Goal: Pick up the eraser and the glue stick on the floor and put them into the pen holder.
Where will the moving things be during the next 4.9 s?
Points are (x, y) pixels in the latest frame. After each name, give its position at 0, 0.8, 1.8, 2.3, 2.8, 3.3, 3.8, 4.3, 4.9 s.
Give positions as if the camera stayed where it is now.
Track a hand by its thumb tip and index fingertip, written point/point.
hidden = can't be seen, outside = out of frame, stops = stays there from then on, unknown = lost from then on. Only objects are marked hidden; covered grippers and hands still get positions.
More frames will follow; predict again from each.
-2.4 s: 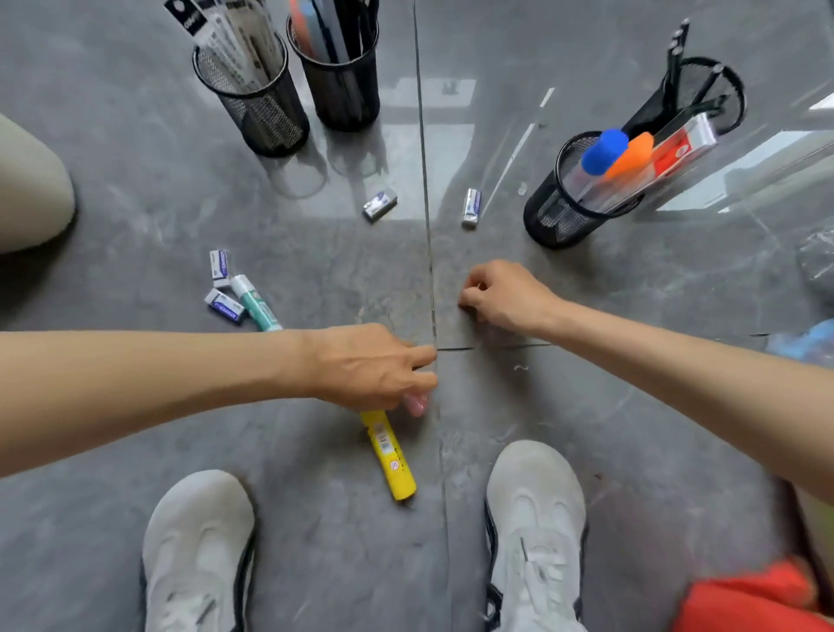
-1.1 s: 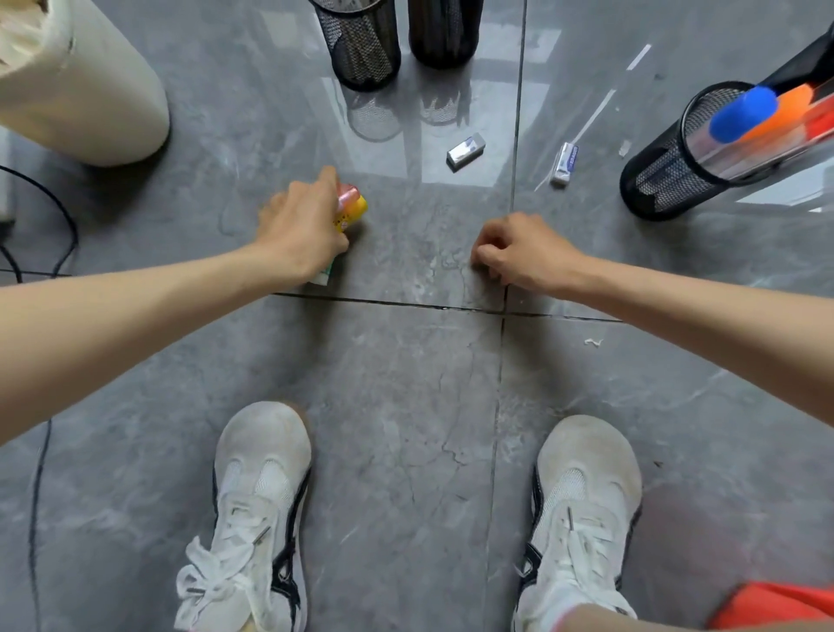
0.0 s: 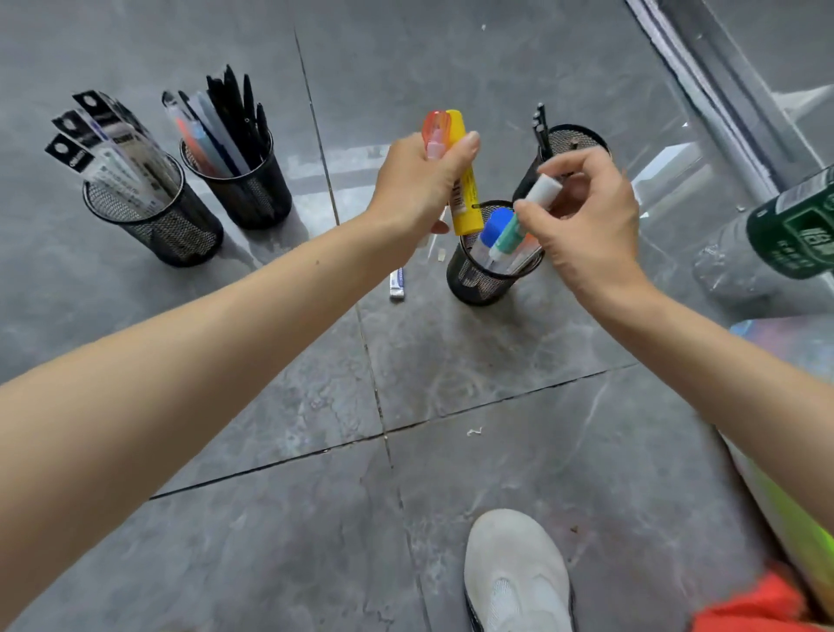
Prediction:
yellow glue stick: (463, 176) (500, 212) (512, 257) stops
pink glue stick: (435, 136) (484, 193) (518, 233) (494, 176) (496, 211) (497, 241) stops
white eraser in blue sleeve: (396, 283) (396, 283) (396, 283) (396, 283) (396, 283) (396, 283) (374, 288) (273, 339) (284, 359)
white eraser in blue sleeve: (136, 389) (136, 389) (136, 389) (136, 389) (136, 389) (136, 389) (136, 389) (134, 386) (137, 424)
left hand: (474, 130)/(463, 158) (519, 203)/(494, 192) (519, 256)/(507, 225) (521, 175)/(494, 196) (502, 243)/(495, 242) (344, 263)/(343, 241) (258, 317)/(259, 304) (141, 386)/(114, 384) (154, 423)/(121, 445)
right hand: (522, 200)/(542, 171) (521, 226)/(514, 225) (550, 211)/(538, 193) (519, 244)/(509, 235) (520, 239)/(512, 234) (436, 263)/(413, 248) (368, 288)/(364, 269) (251, 315)/(250, 343) (235, 328)/(257, 366)

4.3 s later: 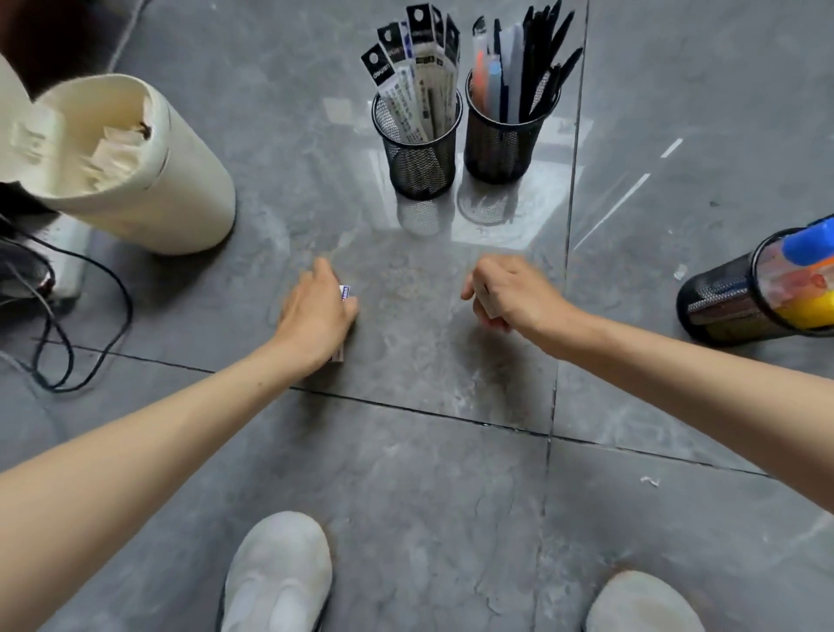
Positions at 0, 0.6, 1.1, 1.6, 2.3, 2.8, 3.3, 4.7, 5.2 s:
white eraser in blue sleeve: (486, 300) (493, 325) (584, 324) outside outside outside (803, 292) hidden hidden
white eraser in blue sleeve: (345, 293) (341, 328) (573, 283) (828, 249) (817, 253) (809, 255) (789, 248) hidden hidden
left hand: (349, 295)/(330, 285) (351, 332)/(324, 340) (595, 300)/(577, 319) (794, 272)/(802, 277) (809, 266)/(830, 264) (785, 241)/(811, 233) (797, 256)/(808, 247) (786, 279)/(816, 277) (767, 285)/(792, 289)
right hand: (474, 269)/(465, 296) (460, 277)/(467, 321) (591, 225)/(546, 284) (802, 297)/(807, 257) outside (776, 299)/(790, 280) (829, 285)/(805, 268) (767, 323)/(778, 305) (761, 318)/(783, 301)

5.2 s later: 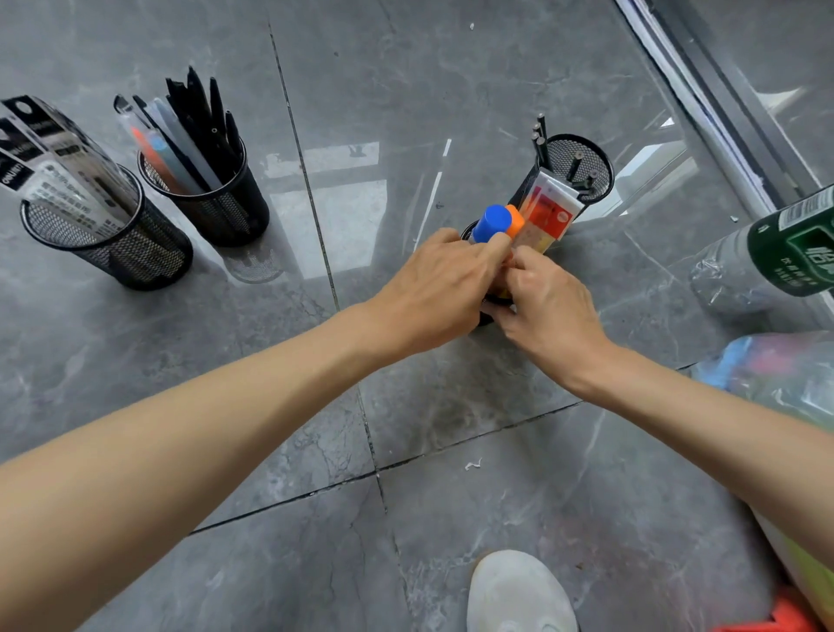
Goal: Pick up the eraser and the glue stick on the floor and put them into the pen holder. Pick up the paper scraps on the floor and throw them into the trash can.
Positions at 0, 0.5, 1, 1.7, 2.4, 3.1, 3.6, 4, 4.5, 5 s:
left hand: (462, 277)/(485, 271) (419, 287)/(461, 255) (434, 318)/(468, 248) (351, 532)/(359, 472) outside outside unknown
right hand: (486, 296)/(495, 277) (492, 302)/(500, 281) (483, 284)/(488, 274) (495, 465)/(489, 465) outside outside unknown

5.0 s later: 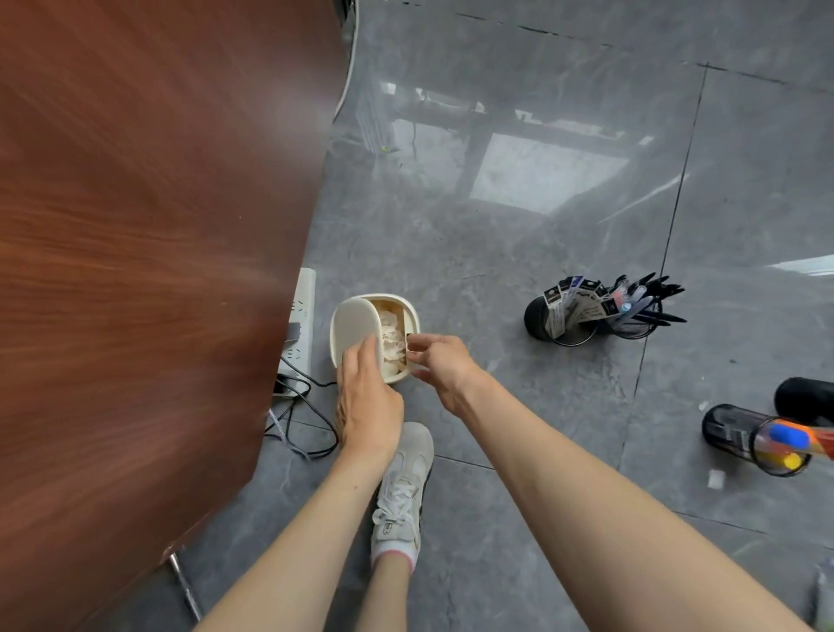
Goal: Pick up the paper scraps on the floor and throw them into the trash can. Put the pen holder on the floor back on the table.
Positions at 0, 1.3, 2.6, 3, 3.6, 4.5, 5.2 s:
cream trash can lid: (356, 334) (377, 340) stops
mesh pen holder with refill packs: (560, 317) (560, 317) (795, 163) hidden hidden hidden hidden
mesh pen holder with black pens: (628, 313) (628, 313) outside hidden hidden hidden hidden
left hand: (370, 383)/(367, 331) (559, 340)/(538, 349) (762, 229)/(734, 222) unknown
right hand: (423, 364)/(406, 343) (644, 397)/(632, 384) outside unknown

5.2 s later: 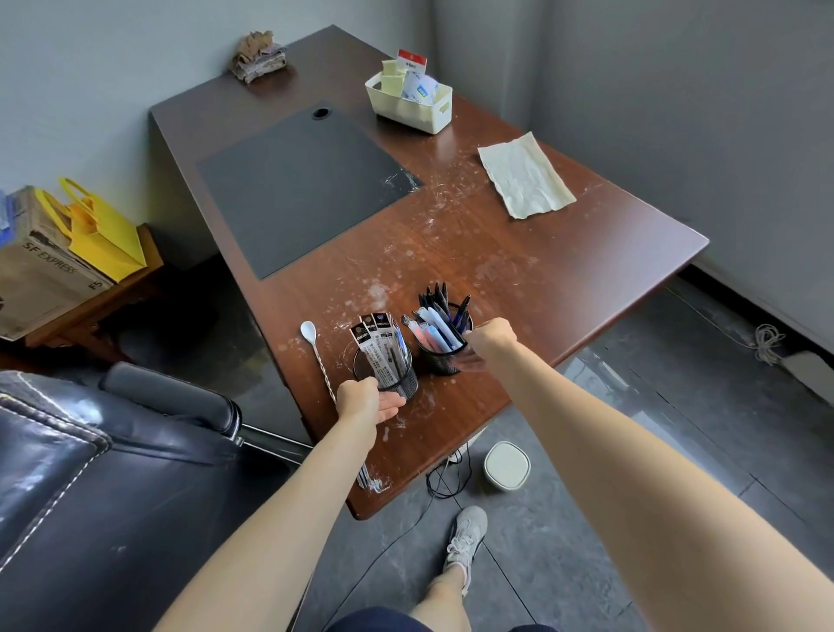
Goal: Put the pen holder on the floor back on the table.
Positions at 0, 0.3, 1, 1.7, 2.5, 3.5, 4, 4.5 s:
yellow glue stick: outside outside outside outside outside outside outside (797, 398)
pink glue stick: hidden hidden hidden hidden hidden outside outside (741, 391)
mesh pen holder with glue bottles: outside outside outside outside outside outside outside (743, 408)
left hand: (371, 382)/(374, 386) (412, 394)/(425, 413) outside outside outside outside outside (711, 402)/(695, 383)
right hand: (466, 345)/(464, 348) (531, 365)/(524, 362) outside outside outside outside outside outside

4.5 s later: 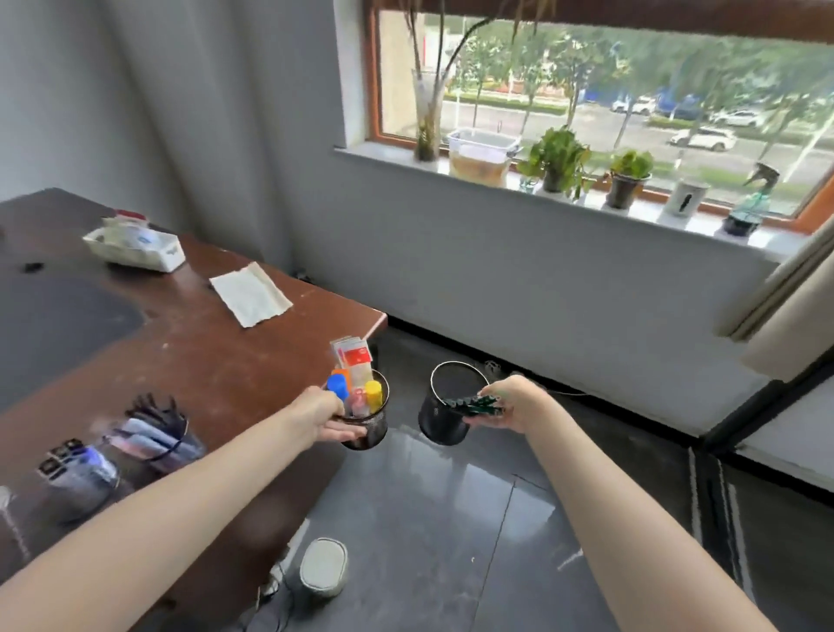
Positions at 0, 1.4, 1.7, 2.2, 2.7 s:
yellow glue stick: (373, 394) (228, 374) stops
pink glue stick: (358, 401) (226, 387) stops
mesh pen holder with glue bottles: (360, 412) (226, 388) stops
mesh pen holder with green pencils: (452, 403) (277, 350) (271, 352) stops
left hand: (336, 414)/(338, 406) (220, 403)/(217, 408) (219, 413)/(206, 423) (220, 402)/(210, 413) (227, 403)/(233, 407)
right hand: (480, 397)/(477, 393) (296, 349)/(296, 342) (290, 348)/(288, 344) (285, 352)/(285, 351) (304, 345)/(302, 354)

